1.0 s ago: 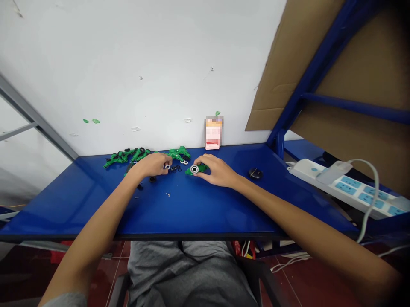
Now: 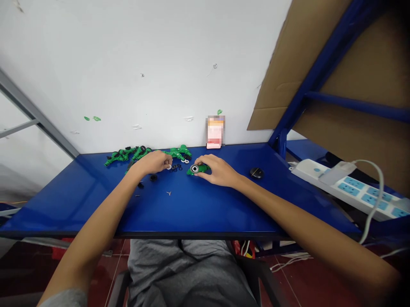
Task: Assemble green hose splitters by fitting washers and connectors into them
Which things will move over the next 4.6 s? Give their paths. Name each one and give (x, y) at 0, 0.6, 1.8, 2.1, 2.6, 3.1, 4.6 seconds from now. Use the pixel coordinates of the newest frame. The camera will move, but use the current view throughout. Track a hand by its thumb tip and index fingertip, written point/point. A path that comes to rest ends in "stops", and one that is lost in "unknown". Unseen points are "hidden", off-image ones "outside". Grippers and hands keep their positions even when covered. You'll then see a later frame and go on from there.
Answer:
green Y-shaped hose splitter: (199, 169) (199, 168) (198, 157) (203, 156) (201, 157) (207, 155) (200, 159)
small black valve insert: hidden hidden hidden (150, 173) (150, 173) (150, 173) (183, 160)
left hand: (167, 166)/(170, 168) (182, 164)/(184, 160) (201, 167)/(192, 164) (161, 146)/(161, 149) (141, 175)/(141, 175) (151, 174)/(151, 172) (184, 160)/(187, 160)
right hand: (195, 175)/(195, 168) (195, 174)/(194, 167) (197, 160)/(195, 155) (202, 153)/(202, 152) (199, 155)/(201, 154) (201, 153)/(204, 152) (196, 160)/(200, 157)

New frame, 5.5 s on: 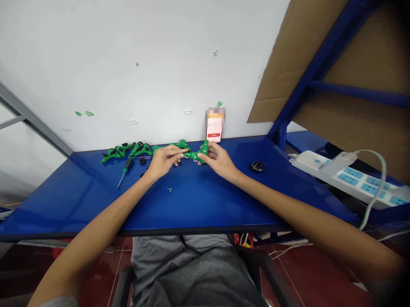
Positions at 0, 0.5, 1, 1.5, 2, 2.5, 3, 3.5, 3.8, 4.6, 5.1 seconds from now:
green Y-shaped hose splitter: (201, 154) (202, 154) (202, 154) (202, 154) (201, 155) (201, 156) (199, 161) (203, 155) (204, 162) (202, 164) (201, 167)
small black valve insert: (186, 153) (186, 153) (186, 154) (186, 155) (187, 156) (187, 156) (193, 162) hidden hidden hidden hidden
left hand: (185, 154)/(189, 151) (185, 155)/(189, 151) (186, 157)/(187, 151) (186, 158)/(187, 154) (188, 160)/(188, 155) (187, 158)/(187, 155) (195, 167)/(195, 162) (177, 158)/(176, 155) (169, 164)/(170, 165) (181, 155)/(182, 155) (188, 162)/(188, 160)
right hand: (195, 154)/(202, 151) (196, 155)/(204, 151) (195, 156)/(203, 151) (195, 157)/(202, 151) (196, 156)/(202, 151) (197, 154)/(202, 152) (198, 157)/(193, 157) (200, 151)/(202, 149) (196, 161)/(194, 153) (193, 166)/(189, 160) (192, 171)/(187, 163)

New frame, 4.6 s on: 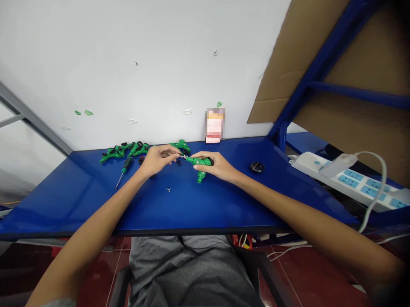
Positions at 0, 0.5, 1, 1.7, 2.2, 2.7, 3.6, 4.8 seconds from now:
green Y-shaped hose splitter: (201, 165) (200, 167) (200, 166) (201, 166) (200, 166) (201, 166) (199, 164) (203, 155)
left hand: (181, 156)/(181, 155) (187, 163)/(187, 161) (187, 160)/(187, 158) (190, 165)/(190, 154) (189, 165)/(190, 159) (185, 164)/(184, 166) (192, 166)/(189, 164) (190, 167)/(191, 155)
right hand: (192, 167)/(188, 161) (191, 171)/(186, 164) (191, 168)/(188, 162) (191, 168)/(189, 162) (191, 169)/(189, 163) (191, 170)/(188, 162) (200, 164)/(187, 160) (195, 159)/(205, 156)

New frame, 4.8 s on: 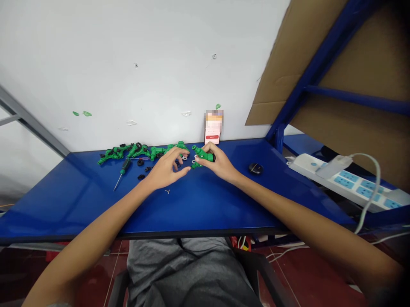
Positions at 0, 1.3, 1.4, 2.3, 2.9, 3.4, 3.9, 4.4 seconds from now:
green Y-shaped hose splitter: (202, 156) (193, 161) (192, 158) (192, 175) stops
black threaded connector: hidden hidden hidden hidden (152, 166) (167, 169) (159, 173) (166, 179)
left hand: (190, 169)/(190, 156) (191, 167)/(191, 160) (189, 163)/(187, 157) (175, 160)/(174, 162) (146, 170)/(148, 168) (171, 174)/(174, 171) (167, 186)/(168, 184) (172, 192)/(172, 191)
right hand: (194, 160)/(204, 157) (197, 152)/(190, 153) (197, 153)/(191, 148) (196, 181)/(191, 172) stops

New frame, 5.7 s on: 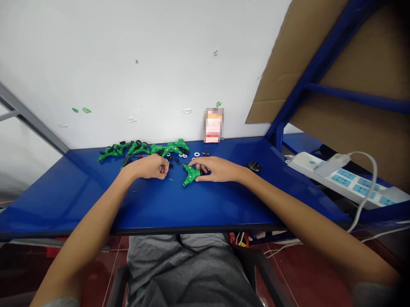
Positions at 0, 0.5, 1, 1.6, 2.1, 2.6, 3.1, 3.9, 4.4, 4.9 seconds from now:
green Y-shaped hose splitter: (192, 174) (193, 172) (195, 159) stops
black threaded connector: (163, 169) (163, 161) (168, 153) (180, 157) (182, 156) stops
left hand: (164, 177)/(164, 177) (170, 164)/(171, 166) (174, 155)/(173, 156) (182, 158)/(184, 158) (182, 158)/(186, 158) (185, 161)/(189, 160) (188, 157)/(183, 156) (185, 155)/(181, 154) (186, 153)/(182, 153) (189, 154)/(183, 156)
right hand: (196, 181)/(189, 168) (196, 176)/(196, 170) (196, 155)/(195, 153) (191, 157)/(190, 152) (191, 157)/(191, 152) (191, 156)/(191, 152) (191, 163)/(189, 153) (192, 165)/(185, 145) (195, 164)/(185, 147) (197, 165)/(185, 149)

